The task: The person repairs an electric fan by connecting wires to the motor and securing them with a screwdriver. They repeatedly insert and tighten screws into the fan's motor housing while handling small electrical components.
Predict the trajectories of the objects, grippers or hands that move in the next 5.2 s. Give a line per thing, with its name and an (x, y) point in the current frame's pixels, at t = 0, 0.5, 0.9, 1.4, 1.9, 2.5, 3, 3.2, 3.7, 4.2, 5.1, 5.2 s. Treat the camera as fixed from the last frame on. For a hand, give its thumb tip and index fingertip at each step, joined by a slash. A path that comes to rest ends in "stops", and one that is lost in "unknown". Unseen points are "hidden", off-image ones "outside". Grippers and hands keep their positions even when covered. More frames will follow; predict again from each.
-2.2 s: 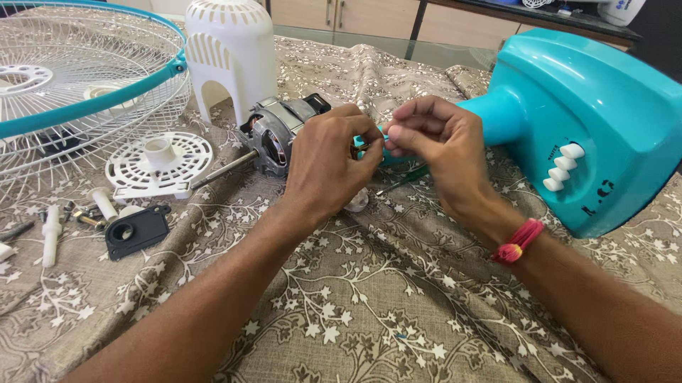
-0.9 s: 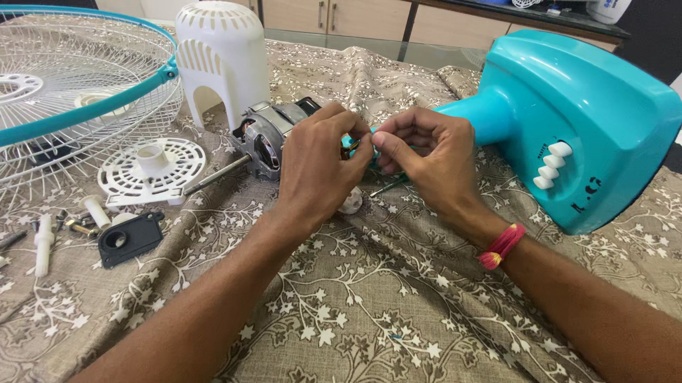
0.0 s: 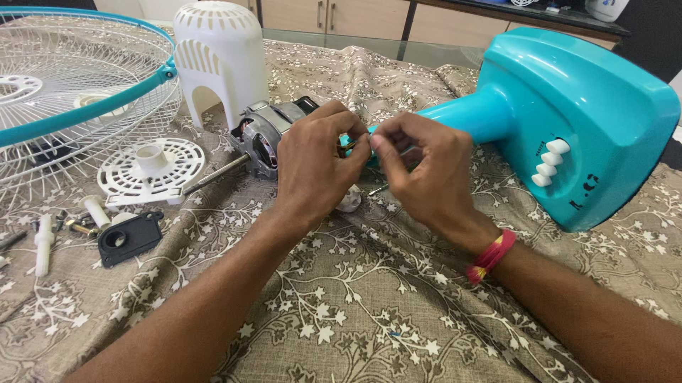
left hand: (370, 139)/(361, 140) (370, 138)/(361, 140) (367, 139)/(358, 139) (370, 142)/(362, 142) (370, 142)/(365, 142) (370, 144)/(362, 141) (369, 142)/(364, 138) (367, 138)/(360, 136) (360, 134)/(358, 131) (359, 149)/(360, 135) stops
right hand: (375, 137)/(376, 136) (380, 127)/(379, 129) (375, 146)/(376, 140) (379, 130)/(377, 125) (390, 117)/(388, 142) (373, 139)/(366, 127) (385, 121)/(380, 137) (382, 128)/(374, 137) (370, 139)/(370, 130) stops

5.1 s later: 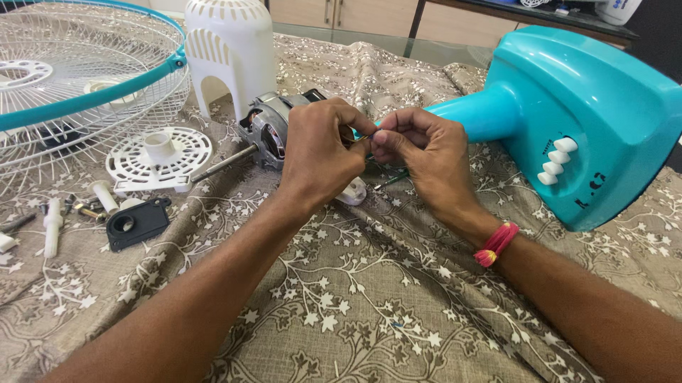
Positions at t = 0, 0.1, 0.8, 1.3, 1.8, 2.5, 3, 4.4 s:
green-handled screwdriver: (396, 178) (396, 178) (396, 178) (396, 178) (396, 178) (396, 178) (396, 178) (401, 151)
bundle of thin motor wires: (362, 138) (363, 138) (367, 135) (368, 133) (363, 131) (366, 133) (374, 159) (367, 157)
left hand: (365, 143)/(373, 130) (366, 143)/(373, 130) (371, 131)/(371, 126) (375, 132)/(373, 125) (371, 131)/(371, 126) (371, 131)/(365, 130) (357, 157)/(368, 150) (352, 169)/(346, 164)
right hand: (379, 134)/(380, 131) (378, 133)/(379, 130) (387, 129)/(384, 127) (389, 126)/(386, 126) (385, 124)/(377, 124) (378, 132)/(377, 131) (391, 160)/(387, 164) (401, 158)/(393, 149)

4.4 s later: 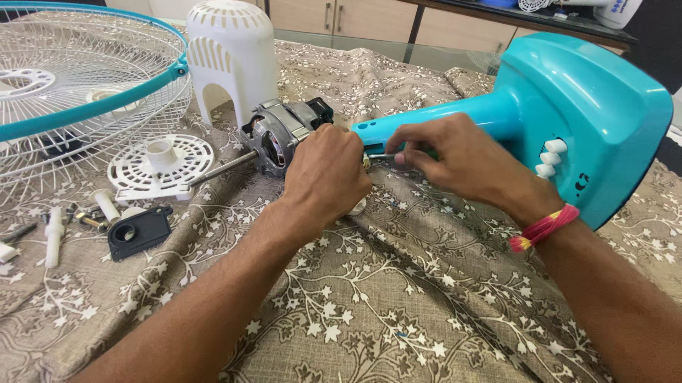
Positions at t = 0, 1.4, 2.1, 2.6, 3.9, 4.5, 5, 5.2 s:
green-handled screwdriver: (401, 155) (386, 144) (383, 141) (380, 141) (367, 145) (376, 146) (374, 130) (376, 129)
left hand: (352, 173)/(345, 167) (350, 177)/(342, 172) (353, 182)/(353, 167) (356, 186)/(347, 172) (364, 171)/(346, 164) (358, 167)/(360, 163) stops
right hand: (400, 161)/(393, 152) (384, 157)/(373, 155) (382, 157)/(369, 155) (383, 154)/(367, 153) (371, 155)/(337, 119) (362, 144)/(345, 115) (356, 14)/(342, 21) (317, 63)/(309, 81)

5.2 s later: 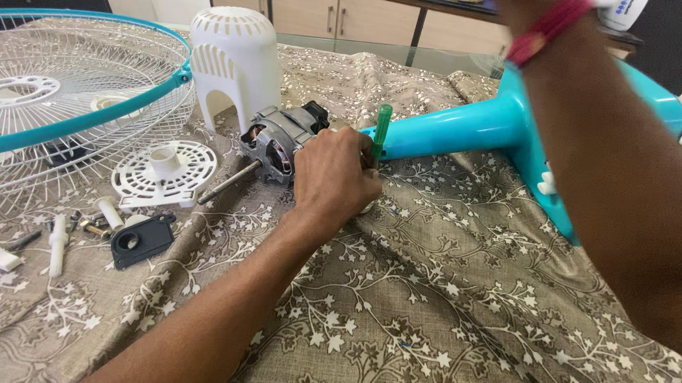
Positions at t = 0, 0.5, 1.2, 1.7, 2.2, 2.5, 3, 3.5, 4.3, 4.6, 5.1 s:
green-handled screwdriver: (380, 134) (386, 138) (379, 136) (379, 148) (391, 136) (391, 117) (418, 203) stops
bundle of thin motor wires: hidden hidden hidden hidden hidden (372, 167) (369, 158) (365, 150) (372, 138) stops
left hand: (365, 175)/(367, 164) (362, 181)/(367, 169) (368, 179)/(365, 170) (369, 179)/(359, 165) (358, 177)/(359, 180) (357, 172)/(365, 169) (355, 153)/(358, 139) (372, 146)/(367, 129) (371, 134)/(366, 130) stops
right hand: (322, 69)/(313, 86) (337, 35)/(296, 73) (289, 56)/(290, 95) (330, 69)/(318, 103) (368, 72)/(359, 112) (365, 80)/(372, 122) (381, 176)/(392, 180) (389, 137)/(381, 145) (385, 136)/(388, 121) (381, 130)/(383, 129) (381, 128)/(381, 121)

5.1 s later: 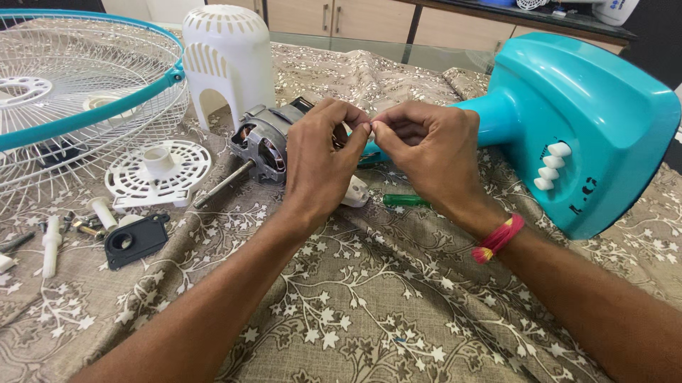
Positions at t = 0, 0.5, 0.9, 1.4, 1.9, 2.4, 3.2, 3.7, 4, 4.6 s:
left hand: (368, 124)/(363, 122) (365, 131)/(358, 133) (367, 133)/(360, 133) (364, 135)/(360, 134) (362, 140)/(359, 139) (358, 141)/(354, 139) (356, 141)/(355, 143) (354, 139)/(353, 139) (353, 141)/(352, 140) (354, 135)/(351, 134)
right hand: (375, 123)/(375, 116) (371, 128)/(371, 124) (377, 125)/(373, 127) (376, 127)/(373, 124) (374, 130)/(370, 130) (373, 127)/(366, 125) (372, 131)/(366, 131) (370, 130)/(362, 131) (370, 130)/(361, 131) (374, 126)/(365, 125)

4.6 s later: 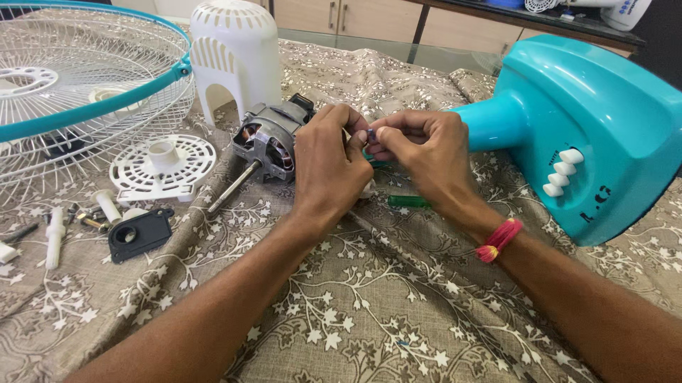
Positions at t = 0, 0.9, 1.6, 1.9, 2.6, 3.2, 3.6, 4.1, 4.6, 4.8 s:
left hand: (361, 136)/(358, 135) (362, 140)/(360, 141) (350, 132)/(363, 126) (361, 134)/(358, 113) (362, 139)/(356, 126) (368, 148)/(362, 147) (368, 147)/(364, 141) (367, 143)/(366, 137) (358, 153)/(359, 155) (357, 153)/(358, 151)
right hand: (381, 128)/(372, 126) (377, 131)/(374, 132) (375, 128)/(369, 130) (379, 131)/(375, 125) (374, 143)/(377, 128) (383, 137)/(402, 130) (384, 137)/(383, 131) (375, 138)/(372, 135) stops

